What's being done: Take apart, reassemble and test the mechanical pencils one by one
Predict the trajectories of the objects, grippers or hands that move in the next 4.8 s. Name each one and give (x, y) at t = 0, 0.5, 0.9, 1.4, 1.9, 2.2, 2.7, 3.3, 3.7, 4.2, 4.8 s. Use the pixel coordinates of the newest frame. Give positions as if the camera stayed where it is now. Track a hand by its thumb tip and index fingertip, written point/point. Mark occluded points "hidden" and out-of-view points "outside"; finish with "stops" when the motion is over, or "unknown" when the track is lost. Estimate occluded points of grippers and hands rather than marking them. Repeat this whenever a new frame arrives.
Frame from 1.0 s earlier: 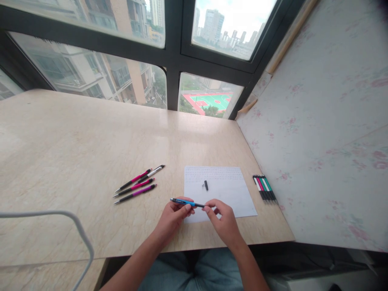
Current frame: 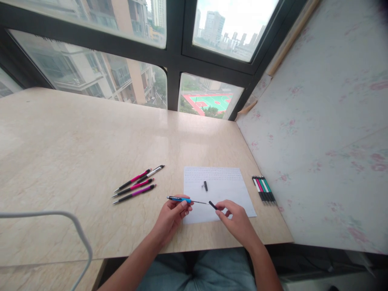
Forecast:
black pen barrel tube: (213, 205) (211, 185) stops
thin black pen refill: (199, 203) (200, 204) (199, 207) (202, 208) (203, 207) (203, 208) (200, 211) (222, 190) (213, 189) stops
left hand: (188, 202)/(188, 200) (188, 203)/(188, 200) (190, 204)/(190, 202) (189, 202)/(188, 199) (188, 201)/(187, 199) (188, 201)/(188, 199) (190, 202)/(189, 198) (189, 201)/(189, 199) (189, 202)/(189, 200) (192, 210)/(192, 207) (190, 206)/(190, 203)
right hand: (219, 211)/(214, 209) (215, 191)/(212, 190) (205, 208)/(202, 210) (213, 213)/(209, 215) (218, 190)/(215, 190) (215, 189)/(210, 192) (207, 218)/(203, 216) (226, 199)/(223, 197) (209, 198)/(205, 201) (194, 205)/(191, 207) (219, 188)/(217, 188)

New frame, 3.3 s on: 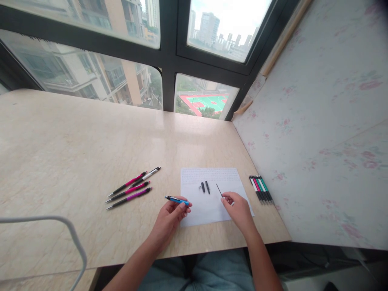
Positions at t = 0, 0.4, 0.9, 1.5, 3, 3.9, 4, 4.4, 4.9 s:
blue pen body: (178, 201) (179, 201) (181, 206) (179, 204) (185, 209) (218, 186) (217, 187) stops
thin black pen refill: (219, 191) (210, 190) stops
left hand: (186, 204)/(186, 201) (186, 204)/(186, 202) (190, 212)/(189, 209) (187, 208)/(187, 205) (188, 212)/(191, 210) (189, 213)/(192, 210) stops
right hand: (223, 199)/(221, 198) (206, 199)/(203, 203) (191, 208)/(188, 209) (216, 189)/(215, 189) (195, 209)/(193, 209) (223, 194)/(222, 194) (222, 194)/(221, 194) (224, 197)/(222, 198) (216, 207)/(212, 214)

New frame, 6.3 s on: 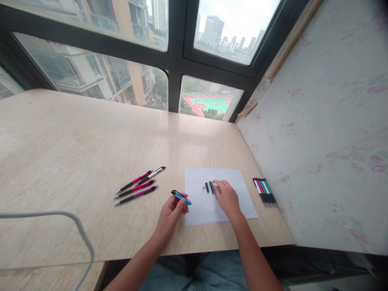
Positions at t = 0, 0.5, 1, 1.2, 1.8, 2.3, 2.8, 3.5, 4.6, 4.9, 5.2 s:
right hand: (218, 187)/(213, 183) (215, 193)/(215, 194) (199, 207)/(198, 207) (199, 207)/(198, 208) (201, 207)/(196, 206) (200, 209)/(197, 207) (199, 207)/(196, 207) (196, 213)/(194, 215) (221, 200)/(221, 204) (220, 199)/(219, 202) (215, 204)/(215, 208)

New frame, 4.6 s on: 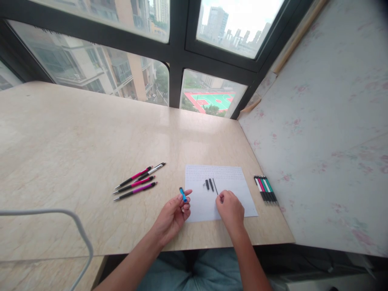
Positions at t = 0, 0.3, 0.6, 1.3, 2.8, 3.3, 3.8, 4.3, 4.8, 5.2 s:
blue pen body: (183, 195) (184, 195) (178, 192) (176, 191) (186, 198) (180, 193) stops
thin black pen refill: (216, 188) (215, 186) (213, 193) (195, 204) (200, 207) (196, 200) stops
left hand: (184, 197)/(189, 192) (186, 198)/(188, 193) (180, 195)/(182, 191) (180, 194)/(181, 191) (189, 201)/(191, 199) (183, 195)/(185, 194) stops
right hand: (221, 197)/(221, 201) (220, 196)/(219, 200) (215, 202)/(214, 206) (208, 215)/(203, 214) (208, 212)/(203, 212) (220, 192)/(215, 186) (217, 189)/(213, 186) (212, 204)/(212, 203) (209, 204)/(209, 205) (205, 202)/(205, 203)

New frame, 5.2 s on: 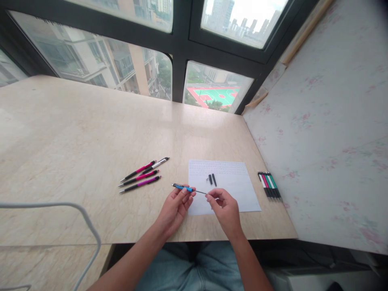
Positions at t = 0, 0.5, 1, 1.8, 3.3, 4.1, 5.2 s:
blue pen body: (182, 188) (183, 188) (183, 189) (182, 188) (188, 192) (190, 194) (190, 195)
black pen barrel tube: (214, 179) (214, 179) (221, 180) (215, 197) (205, 199) stops
left hand: (187, 190)/(188, 187) (188, 190)/(189, 188) (189, 190)/(189, 189) (188, 190)/(188, 188) (193, 195)/(193, 192) (195, 197)/(195, 194) (196, 198)/(196, 195)
right hand: (208, 196)/(208, 197) (213, 193)/(211, 188) (226, 187)/(224, 188) (225, 200)/(221, 199) (212, 197)/(210, 211) (214, 199)/(211, 213) (213, 198)/(212, 215)

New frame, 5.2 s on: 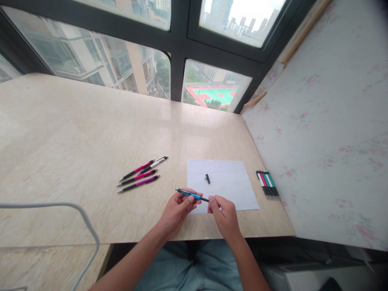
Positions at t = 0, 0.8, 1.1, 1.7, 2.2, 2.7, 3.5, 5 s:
blue pen body: (189, 194) (183, 190) (180, 187) (182, 188) (182, 187) (189, 194) (188, 193) (183, 189)
black pen barrel tube: (205, 200) (201, 193) (198, 192) (200, 193) (199, 192) hidden hidden hidden
black rubber grip sleeve: (207, 179) (208, 180) (215, 178) (211, 196) (209, 195) (205, 198) (202, 200) (201, 193)
small silver pen tip cone: (205, 179) (205, 179) (205, 179) (205, 179) (205, 179) (205, 179) (205, 179) (208, 194)
left hand: (195, 197)/(195, 194) (190, 192)/(189, 188) (186, 190)/(186, 187) (188, 191)/(188, 188) (187, 190)/(188, 187) (194, 196)/(194, 193) (194, 195)/(192, 192) (189, 192)/(189, 188)
right hand: (211, 197)/(210, 214) (209, 183)/(210, 180) (218, 183)/(217, 183) (217, 200)/(214, 197) (216, 198)/(212, 196) (211, 201)/(206, 198) (207, 199)/(204, 201) (209, 195)/(209, 195)

